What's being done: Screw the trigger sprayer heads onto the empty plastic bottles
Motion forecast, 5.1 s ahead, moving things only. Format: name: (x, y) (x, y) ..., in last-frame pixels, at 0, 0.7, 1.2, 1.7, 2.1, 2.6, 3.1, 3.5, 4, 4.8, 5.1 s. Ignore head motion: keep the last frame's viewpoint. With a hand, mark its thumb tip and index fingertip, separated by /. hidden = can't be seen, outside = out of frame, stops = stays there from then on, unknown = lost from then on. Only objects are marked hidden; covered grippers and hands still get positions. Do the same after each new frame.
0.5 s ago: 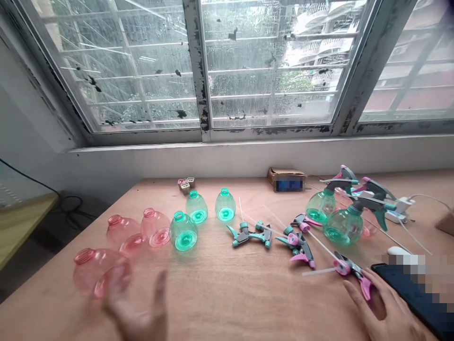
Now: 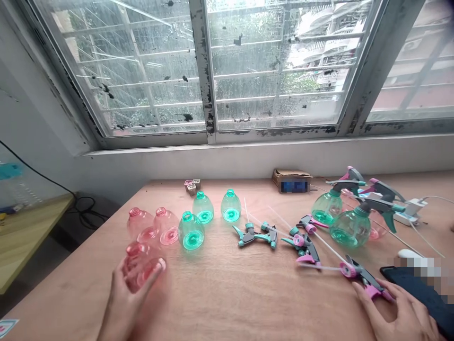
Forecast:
pink plastic bottle: (143, 266) (257, 267) (261, 269) (270, 274) (265, 275) (271, 273) (277, 272) (276, 271) (270, 274) stops
pink and grey trigger sprayer head: (364, 277) (369, 283) (370, 283) (320, 291) (315, 293) (326, 304) (328, 305) (328, 299) (323, 303) (321, 303) (327, 303)
left hand: (162, 264)/(138, 252) (250, 282)/(249, 251) (250, 283)/(261, 253) (288, 298)/(272, 261) (275, 285)/(235, 253) (264, 278)/(239, 256) (271, 287)/(247, 257) (271, 286)/(250, 256) (272, 285)/(245, 258) (269, 275)/(246, 260) (270, 278)/(248, 257)

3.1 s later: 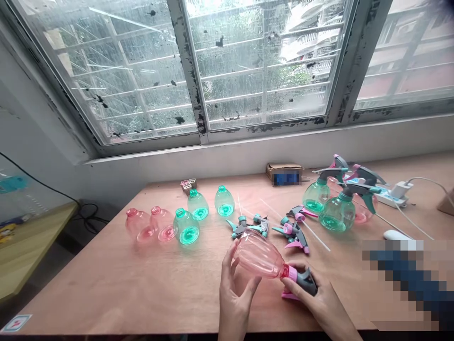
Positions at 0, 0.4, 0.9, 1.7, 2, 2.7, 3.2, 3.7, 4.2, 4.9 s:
left hand: (254, 271)/(235, 247) (255, 270)/(238, 245) (256, 269)/(234, 248) (253, 261)/(235, 250) (254, 263)/(238, 247) (253, 263)/(235, 252) (245, 258)/(233, 256) (251, 262)/(237, 250) (253, 268)/(235, 244) (259, 269)/(240, 247)
right hand: (284, 276)/(283, 269) (286, 274)/(285, 269) (281, 283)/(282, 271) (281, 283)/(281, 270) (285, 278)/(283, 269) (286, 277)/(283, 271) (293, 280)/(292, 279) (285, 279)/(283, 271) (286, 275)/(284, 269) (289, 271)/(287, 267)

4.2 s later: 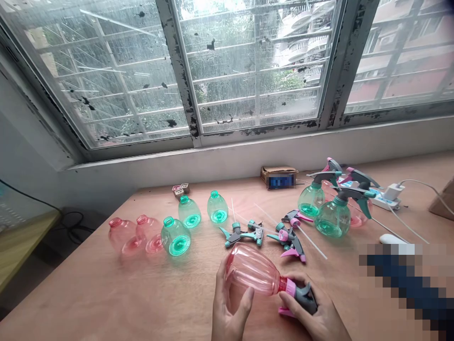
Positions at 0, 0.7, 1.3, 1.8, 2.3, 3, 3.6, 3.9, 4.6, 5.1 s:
left hand: (247, 284)/(229, 256) (254, 283)/(233, 259) (256, 286)/(234, 258) (254, 286)/(232, 260) (253, 286)/(233, 260) (255, 286)/(232, 259) (251, 285)/(233, 260) (256, 288)/(236, 258) stops
right hand: (283, 290)/(280, 282) (286, 286)/(284, 281) (287, 287)/(285, 281) (284, 292)/(283, 284) (286, 294)/(283, 285) (284, 294)/(281, 285) (286, 292)/(283, 282) (289, 286)/(287, 279) stops

